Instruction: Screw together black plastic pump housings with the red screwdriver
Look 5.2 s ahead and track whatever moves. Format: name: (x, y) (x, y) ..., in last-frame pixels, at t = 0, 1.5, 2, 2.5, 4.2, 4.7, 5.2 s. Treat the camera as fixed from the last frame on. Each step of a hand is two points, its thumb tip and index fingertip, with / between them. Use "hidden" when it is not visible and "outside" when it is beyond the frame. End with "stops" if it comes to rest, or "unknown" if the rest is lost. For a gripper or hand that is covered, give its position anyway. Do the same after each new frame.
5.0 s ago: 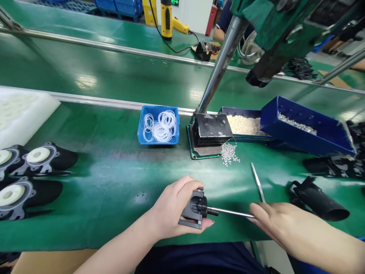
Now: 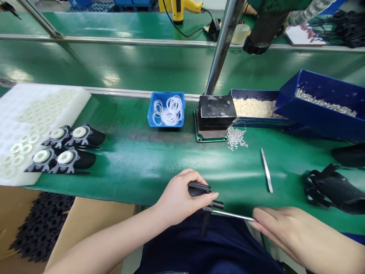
black plastic pump housing: (202, 196) (193, 183) (196, 199) (195, 218) (200, 220) (202, 225) (191, 192)
red-handled screwdriver: (252, 219) (262, 191) (262, 206) (263, 207) hidden (269, 229) (262, 211)
left hand: (216, 197)/(206, 191) (195, 197)/(191, 164) (203, 215)/(200, 189) (198, 232)/(202, 208) (195, 227)/(214, 219) (198, 231)/(219, 226) (206, 209)/(200, 181)
right hand: (256, 226)/(269, 237) (275, 207)/(254, 192) (279, 219)/(259, 201) (292, 217)/(263, 204) unknown

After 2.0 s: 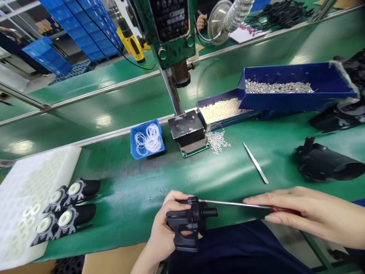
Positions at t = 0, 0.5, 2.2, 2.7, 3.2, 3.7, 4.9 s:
black plastic pump housing: (188, 221) (193, 242) (196, 244) (199, 248) (184, 215) (187, 221) (193, 219)
red-handled screwdriver: (254, 206) (255, 207) hidden (266, 229) (257, 211) (253, 206) hidden
left hand: (199, 236)/(189, 211) (201, 256)/(195, 229) (196, 252)/(204, 240) (199, 255)/(209, 246) (201, 228)/(190, 200) (203, 243)/(196, 207) (209, 241)/(195, 207)
right hand: (273, 214)/(249, 203) (286, 208)/(252, 205) unknown

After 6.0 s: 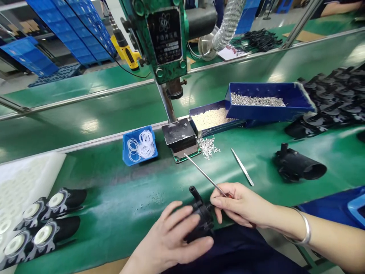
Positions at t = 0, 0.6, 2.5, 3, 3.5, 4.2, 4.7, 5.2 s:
black plastic pump housing: (198, 220) (187, 214) (182, 210) (183, 210) (179, 207) (177, 197) (175, 196) (170, 187)
red-handled screwdriver: (220, 190) (223, 185) (237, 210) (235, 206) (233, 203) (231, 199) (231, 192) (234, 192)
left hand: (193, 234)/(207, 236) (202, 227)/(192, 199) (195, 226)/(192, 200) (195, 225)/(192, 198) (190, 218)/(188, 196) (169, 185)/(176, 183) (166, 185)/(180, 182) (163, 186)/(168, 175)
right hand: (212, 200)/(218, 211) (229, 197)/(223, 196) (240, 212)/(259, 228) (238, 211)/(249, 213) unknown

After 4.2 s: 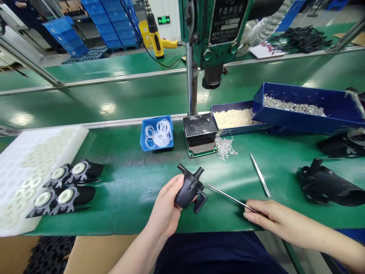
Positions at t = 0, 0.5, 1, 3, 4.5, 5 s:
black plastic pump housing: (190, 190) (186, 188) (180, 179) (336, 202) outside outside
red-handled screwdriver: (243, 205) (244, 198) (248, 198) hidden hidden hidden
left hand: (184, 177)/(190, 176) (180, 176)/(194, 176) (175, 176)/(182, 167) unknown
right hand: (246, 215)/(260, 224) (244, 209)/(253, 218) (248, 207)/(256, 217) outside outside outside

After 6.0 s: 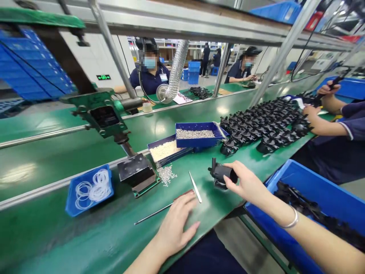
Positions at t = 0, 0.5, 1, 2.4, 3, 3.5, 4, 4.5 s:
red-handled screwdriver: (164, 209) (164, 209) (180, 202) (208, 214) (216, 224) (219, 224) (218, 219) (219, 216)
black plastic pump housing: (223, 175) (150, 218) (134, 242) (153, 230) (162, 230) (164, 238) (161, 238) (165, 237)
left hand: (197, 220)/(198, 200) (134, 214)/(148, 196) (111, 244)/(139, 218) (142, 227)/(165, 206) (159, 229)/(174, 212) (163, 244)/(177, 220) (157, 244)/(168, 222) (160, 240)/(175, 224)
right hand: (225, 178)/(222, 168) (178, 205)/(174, 192) (185, 207)/(185, 205) (214, 216)/(214, 218) (224, 225)/(221, 228) (225, 223)/(227, 232) (224, 219)/(225, 222) (229, 218)/(221, 212)

